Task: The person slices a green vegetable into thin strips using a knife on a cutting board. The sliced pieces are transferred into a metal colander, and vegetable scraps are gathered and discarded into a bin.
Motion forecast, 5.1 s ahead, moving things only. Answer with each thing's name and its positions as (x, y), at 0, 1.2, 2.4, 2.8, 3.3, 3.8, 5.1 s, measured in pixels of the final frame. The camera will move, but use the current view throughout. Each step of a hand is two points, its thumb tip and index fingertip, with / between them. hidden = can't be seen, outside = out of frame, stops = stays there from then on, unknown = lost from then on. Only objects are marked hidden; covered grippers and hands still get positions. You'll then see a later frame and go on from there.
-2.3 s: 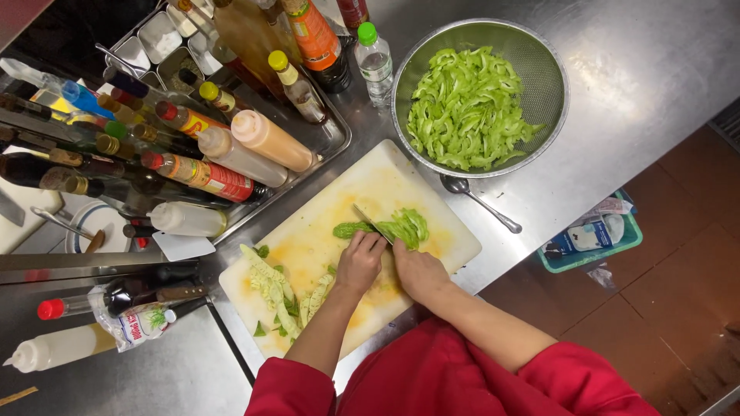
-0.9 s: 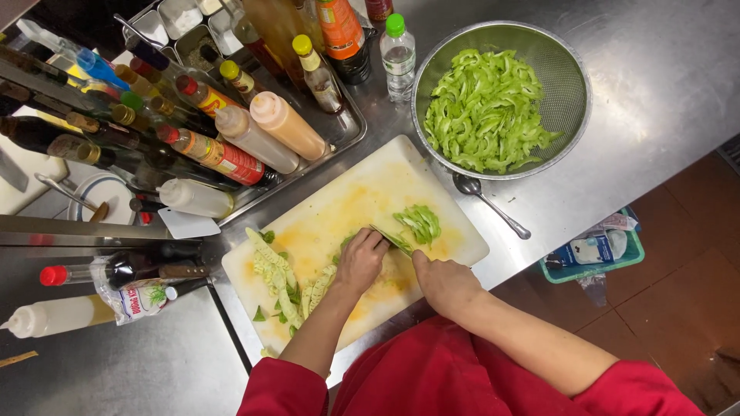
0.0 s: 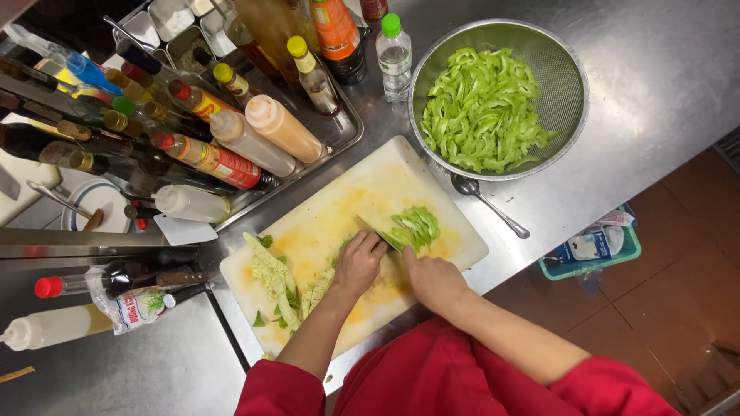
cleaver knife with dark handle: (385, 236) (372, 236) (371, 237) (366, 237) (365, 238) (366, 241) (357, 241)
left hand: (379, 245)/(383, 250) (375, 247)/(379, 250) (369, 249)/(375, 249) (366, 250)/(374, 249) (360, 249)/(366, 248) stops
right hand: (420, 273)/(414, 268) (413, 267)/(404, 262) (406, 268)/(401, 265) (401, 268)/(396, 263) (404, 270)/(396, 263) (401, 275)/(395, 271) (396, 272)/(392, 270)

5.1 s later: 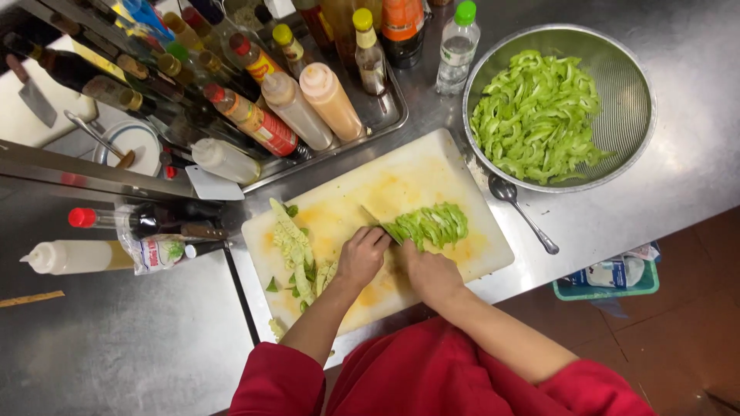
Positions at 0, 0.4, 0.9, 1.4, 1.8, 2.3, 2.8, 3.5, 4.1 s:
cleaver knife with dark handle: (385, 229) (380, 225) (376, 227) (374, 229) (371, 228) (373, 231) (371, 231) (367, 234) (362, 234)
left hand: (380, 239)/(386, 240) (379, 241)/(386, 240) (377, 243)/(381, 243) (375, 245)/(381, 246) (379, 249)/(381, 250) (366, 243)/(373, 244) (365, 243)/(372, 242) (365, 244)/(371, 245) (362, 245)/(367, 247)
right hand: (419, 267)/(415, 264) (415, 259)/(407, 255) (415, 267)/(408, 260) (409, 266)/(403, 259) (405, 266)/(398, 257) (404, 268)/(399, 260) (405, 266)/(400, 261) (397, 268)/(395, 264) (397, 269)/(392, 262)

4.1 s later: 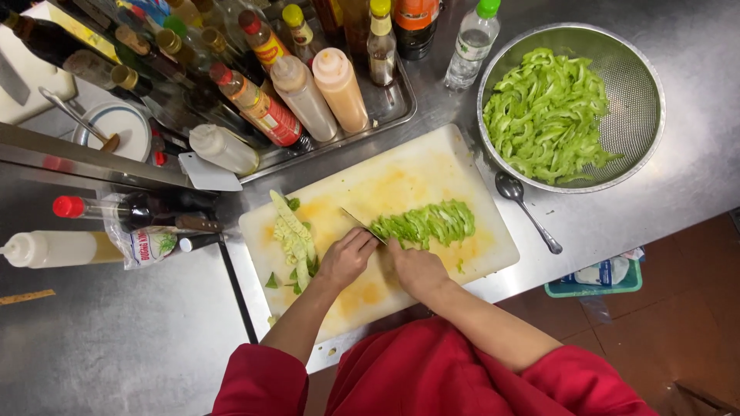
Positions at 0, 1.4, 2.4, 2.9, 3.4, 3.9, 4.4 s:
cleaver knife with dark handle: (369, 230) (410, 228) (464, 263) (490, 228) (439, 230) (658, 157) (660, 149)
green bitter melon, sliced into strips: (424, 224) (422, 229) (453, 228) (445, 220) (421, 219) (592, 102) hidden
left hand: (370, 241)/(374, 243) (358, 264)/(352, 259) (432, 258)/(426, 224) (455, 229)/(415, 198) (430, 216)/(412, 201) (598, 83)/(572, 75) (708, 68)/(690, 50)
right hand: (404, 266)/(399, 259) (430, 266)/(435, 265) (481, 291)/(491, 252) (496, 242)/(511, 240) (448, 252)/(448, 247) (646, 172)/(632, 186) (633, 186)/(637, 182)

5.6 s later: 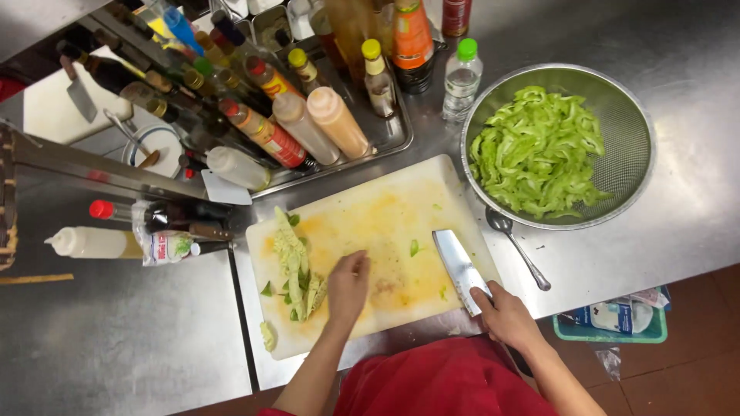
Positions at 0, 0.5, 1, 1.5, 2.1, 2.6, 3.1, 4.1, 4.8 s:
cleaver knife with dark handle: (465, 277) (480, 261) (446, 261) (417, 262) (383, 261) (368, 268) (316, 305) outside outside
bunch of pale green vegetable scraps: (295, 267) (295, 267) (295, 267) (297, 259) (326, 267) (337, 264) (334, 245) (678, 322) (609, 299)
left hand: (366, 257)/(364, 248) (457, 211)/(458, 209) (336, 255)/(324, 241) (317, 290)/(281, 278) (266, 227)/(244, 204) (273, 265)/(257, 244) (304, 275)/(278, 261) outside outside

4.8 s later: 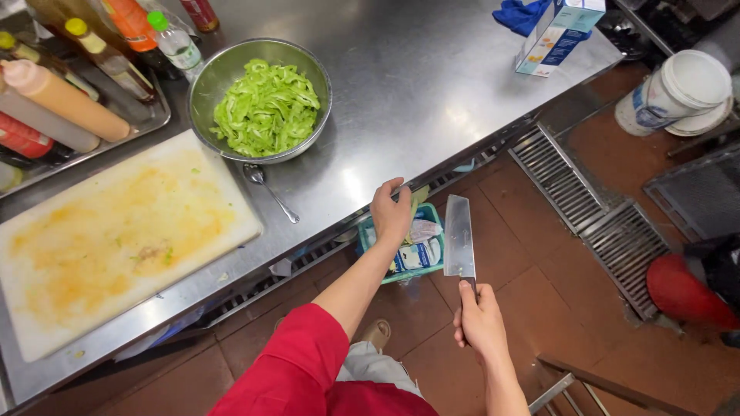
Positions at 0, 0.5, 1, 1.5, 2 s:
cleaver knife with dark handle: (460, 246) (449, 238) (340, 264) (272, 263) (374, 275)
left hand: (405, 188)/(402, 180) (408, 209)/(375, 165) (134, 317)/(95, 321) (98, 348)/(102, 346) (228, 293)/(235, 285)
right hand: (464, 284)/(464, 299) (452, 276)/(451, 294) (342, 279)/(349, 304) (294, 303)/(301, 316) (389, 319)/(391, 333)

